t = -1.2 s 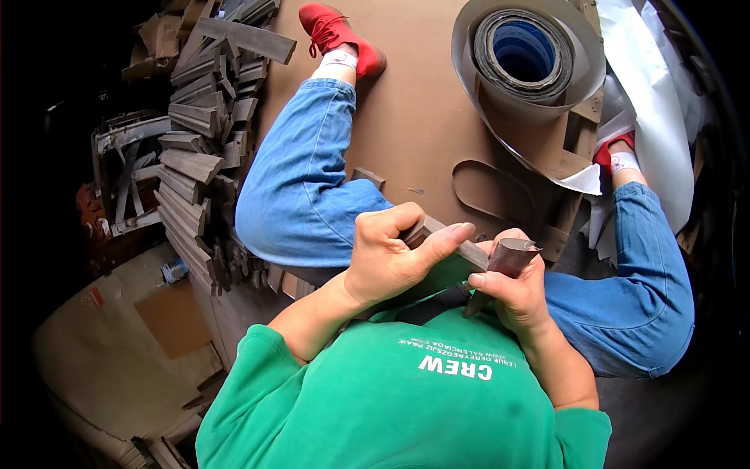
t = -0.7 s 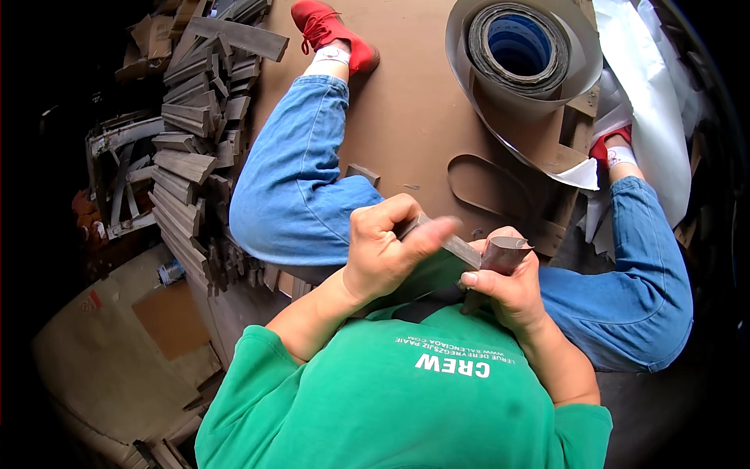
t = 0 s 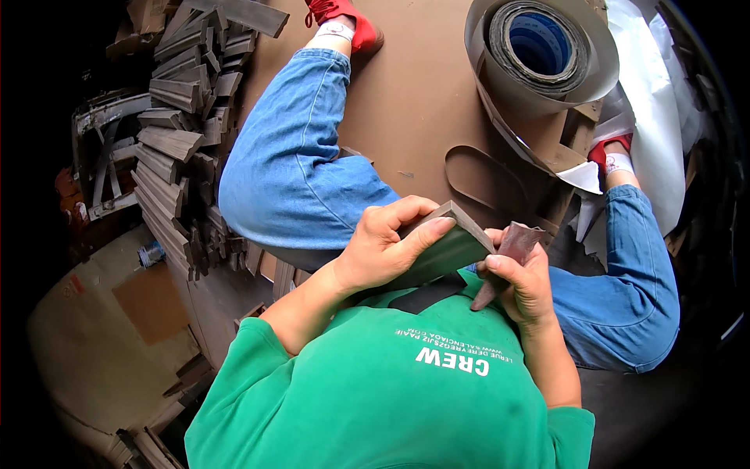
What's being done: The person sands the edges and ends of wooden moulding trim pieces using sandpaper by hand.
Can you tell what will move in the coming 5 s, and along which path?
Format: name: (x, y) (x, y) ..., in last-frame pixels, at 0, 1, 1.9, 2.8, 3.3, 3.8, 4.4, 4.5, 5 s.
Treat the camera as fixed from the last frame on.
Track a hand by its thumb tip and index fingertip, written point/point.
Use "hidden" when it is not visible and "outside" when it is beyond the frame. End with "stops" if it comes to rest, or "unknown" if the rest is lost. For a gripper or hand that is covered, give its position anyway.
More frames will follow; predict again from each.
grey-brown wooden moulding piece: (431, 256) (430, 269) (404, 284) (407, 287) (408, 289) (404, 287) (404, 288) (402, 291) (414, 285)
folded reddish sandpaper piece: (511, 253) (508, 222) (496, 222) (482, 226) (480, 222) (509, 207) (474, 227) (478, 225) (508, 237)
left hand: (441, 225)/(446, 217) (461, 243)/(462, 234) (466, 244)/(460, 250) (463, 249)/(467, 247) (460, 264)/(468, 246) (466, 266)/(468, 253) (466, 269)/(479, 249) (466, 269)/(477, 249) (466, 255)/(466, 249)
right hand: (492, 261)/(494, 237) (499, 223)/(504, 216) (494, 216)/(494, 221) (477, 235)/(479, 226) (470, 236)/(498, 228) (493, 227)/(514, 220) (466, 231)/(490, 229) (472, 230)/(495, 227) (502, 224)/(500, 231)

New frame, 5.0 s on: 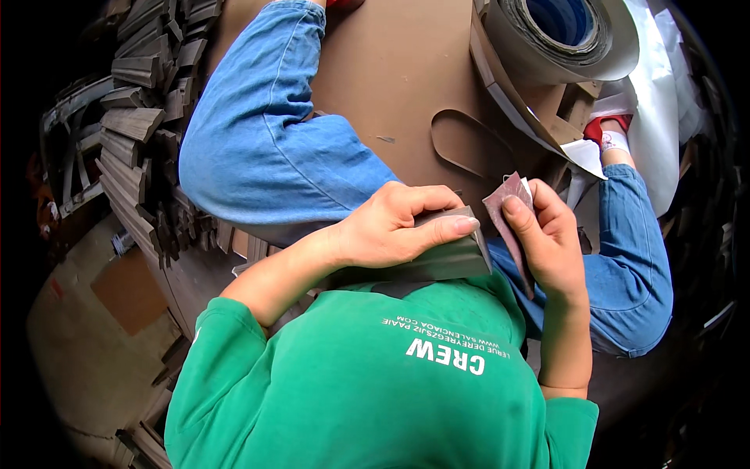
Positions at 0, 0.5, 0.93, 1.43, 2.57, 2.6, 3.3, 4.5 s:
grey-brown wooden moulding piece: (404, 269) (438, 253) (413, 267) (398, 275) (389, 272) stops
folded reddish sandpaper piece: (510, 217) (497, 238) (513, 210) (488, 218) (499, 221) (493, 219) (495, 216) (470, 218)
left hand: (463, 235)/(461, 227) (462, 229)/(463, 218) (457, 231)/(469, 223) (458, 254)/(461, 236) (464, 256)/(456, 248) (466, 254)/(455, 247) (462, 251)/(452, 252) (456, 266)/(457, 244)
right hand: (505, 202)/(501, 209) (498, 220)/(489, 221) (498, 227)/(512, 208) (477, 247)/(498, 219) (487, 236)/(504, 219) (483, 237)/(502, 217) (484, 223)/(499, 213) (464, 240)/(492, 222)

